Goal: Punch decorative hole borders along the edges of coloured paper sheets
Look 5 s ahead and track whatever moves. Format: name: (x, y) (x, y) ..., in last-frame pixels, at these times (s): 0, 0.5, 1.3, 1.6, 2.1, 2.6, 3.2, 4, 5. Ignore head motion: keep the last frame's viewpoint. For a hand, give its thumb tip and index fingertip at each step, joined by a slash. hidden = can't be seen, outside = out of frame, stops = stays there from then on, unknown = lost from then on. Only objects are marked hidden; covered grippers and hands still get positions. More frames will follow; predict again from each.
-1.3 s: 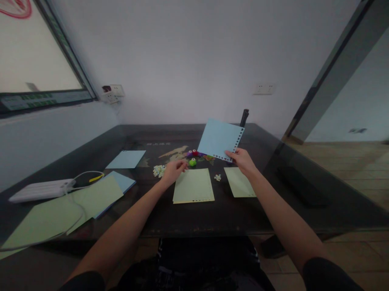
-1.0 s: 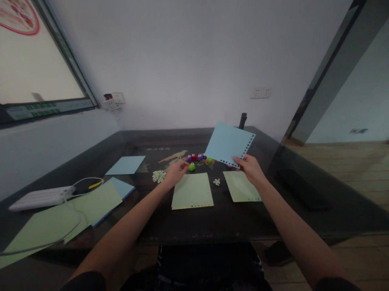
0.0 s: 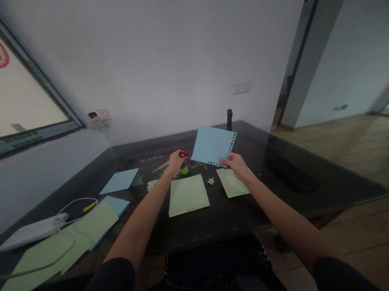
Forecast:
blue paper sheet with punched border: (213, 145) (214, 145) (211, 148) (210, 149) (209, 151) (210, 149) (209, 149) (204, 161) (205, 155)
small red craft punch: (183, 154) (209, 181) (202, 176) (200, 173) stops
left hand: (187, 158)/(185, 155) (211, 175)/(211, 176) (201, 172)/(203, 173) (204, 175)/(202, 172) (204, 173)/(202, 172) (205, 174)/(202, 171) (206, 175)/(203, 172) (204, 173)/(202, 173) (202, 172)/(201, 173)
right hand: (217, 160)/(219, 157) (217, 160)/(219, 156) (214, 164)/(216, 161) (213, 165)/(215, 163) (212, 166)/(213, 163) (212, 165)/(213, 162) (213, 165)/(213, 162) (211, 167)/(211, 165) (210, 171)/(212, 171)

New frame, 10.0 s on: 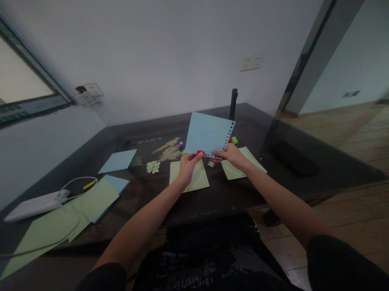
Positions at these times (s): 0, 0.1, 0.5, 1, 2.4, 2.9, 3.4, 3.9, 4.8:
left hand: (202, 154)/(203, 154) (203, 154)/(204, 154) (202, 153)/(203, 154) (201, 153)/(202, 153) (205, 155)/(205, 154) (206, 156)/(204, 154) (206, 155)/(204, 154) (206, 156)/(206, 154) (209, 159)/(207, 155)
right hand: (210, 153)/(212, 153) (210, 153)/(212, 153) (210, 153)/(211, 152) (211, 151)/(212, 149) (213, 148)/(214, 147) (213, 148)/(213, 147) (213, 147)/(213, 145) (213, 147)/(213, 145) (217, 143)/(218, 141)

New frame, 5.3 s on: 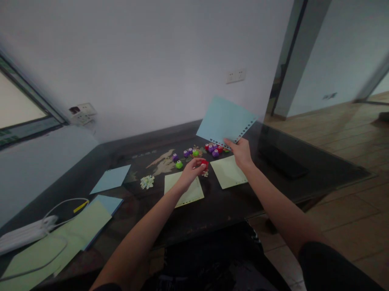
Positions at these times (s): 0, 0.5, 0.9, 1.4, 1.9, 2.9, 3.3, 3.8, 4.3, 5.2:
blue paper sheet with punched border: (224, 123) (221, 123) (219, 125) (206, 139) (203, 143) (202, 144) (202, 144) (202, 144) (200, 141) (201, 154)
small red craft punch: (204, 164) (208, 150) (212, 153) hidden hidden hidden hidden hidden hidden hidden
left hand: (207, 165)/(206, 161) (212, 153)/(212, 154) (212, 152)/(211, 150) (197, 156)/(195, 157) (197, 158)/(198, 160) (200, 163)/(199, 160) stops
right hand: (224, 140)/(225, 136) (222, 139)/(222, 138) (220, 141)/(220, 140) (210, 153)/(211, 151) (208, 156)/(209, 154) (208, 157)/(210, 155) (208, 156)/(210, 155) (208, 156)/(210, 155) (210, 150)/(210, 151) (202, 161)/(204, 163)

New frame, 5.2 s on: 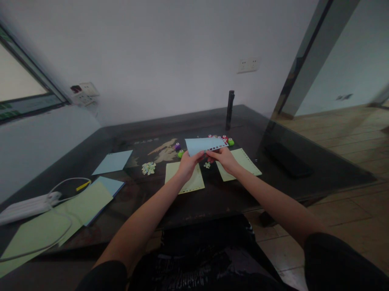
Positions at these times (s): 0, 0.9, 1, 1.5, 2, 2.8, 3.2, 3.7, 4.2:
blue paper sheet with punched border: (205, 145) (207, 141) (209, 142) (213, 141) (212, 143) (212, 144) (213, 144) (213, 144) (211, 147)
left hand: (205, 152)/(202, 148) (197, 148)/(187, 140) (196, 148)/(188, 139) (204, 155)/(205, 153) (203, 156)/(204, 155) (202, 156)/(203, 156) (202, 156)/(203, 158) (202, 157)/(203, 159) (200, 153)/(201, 155)

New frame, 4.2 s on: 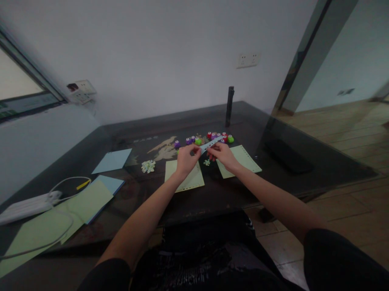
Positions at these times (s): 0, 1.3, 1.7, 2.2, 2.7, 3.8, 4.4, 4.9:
blue paper sheet with punched border: (210, 144) (214, 135) (199, 136) (206, 137) (217, 144) (236, 161) stops
left hand: (200, 151)/(201, 152) (194, 144)/(204, 149) (191, 142)/(189, 138) (196, 146)/(193, 141) (202, 149)/(201, 143) (221, 162)/(220, 154) (221, 164)/(221, 158) (217, 156)/(216, 147)
right hand: (205, 149)/(208, 150) (213, 140)/(215, 140) (208, 147)/(209, 145) (217, 141)/(219, 140) (227, 137)/(228, 136) (244, 154)/(243, 146) (243, 154)/(243, 149) (247, 150)/(245, 146)

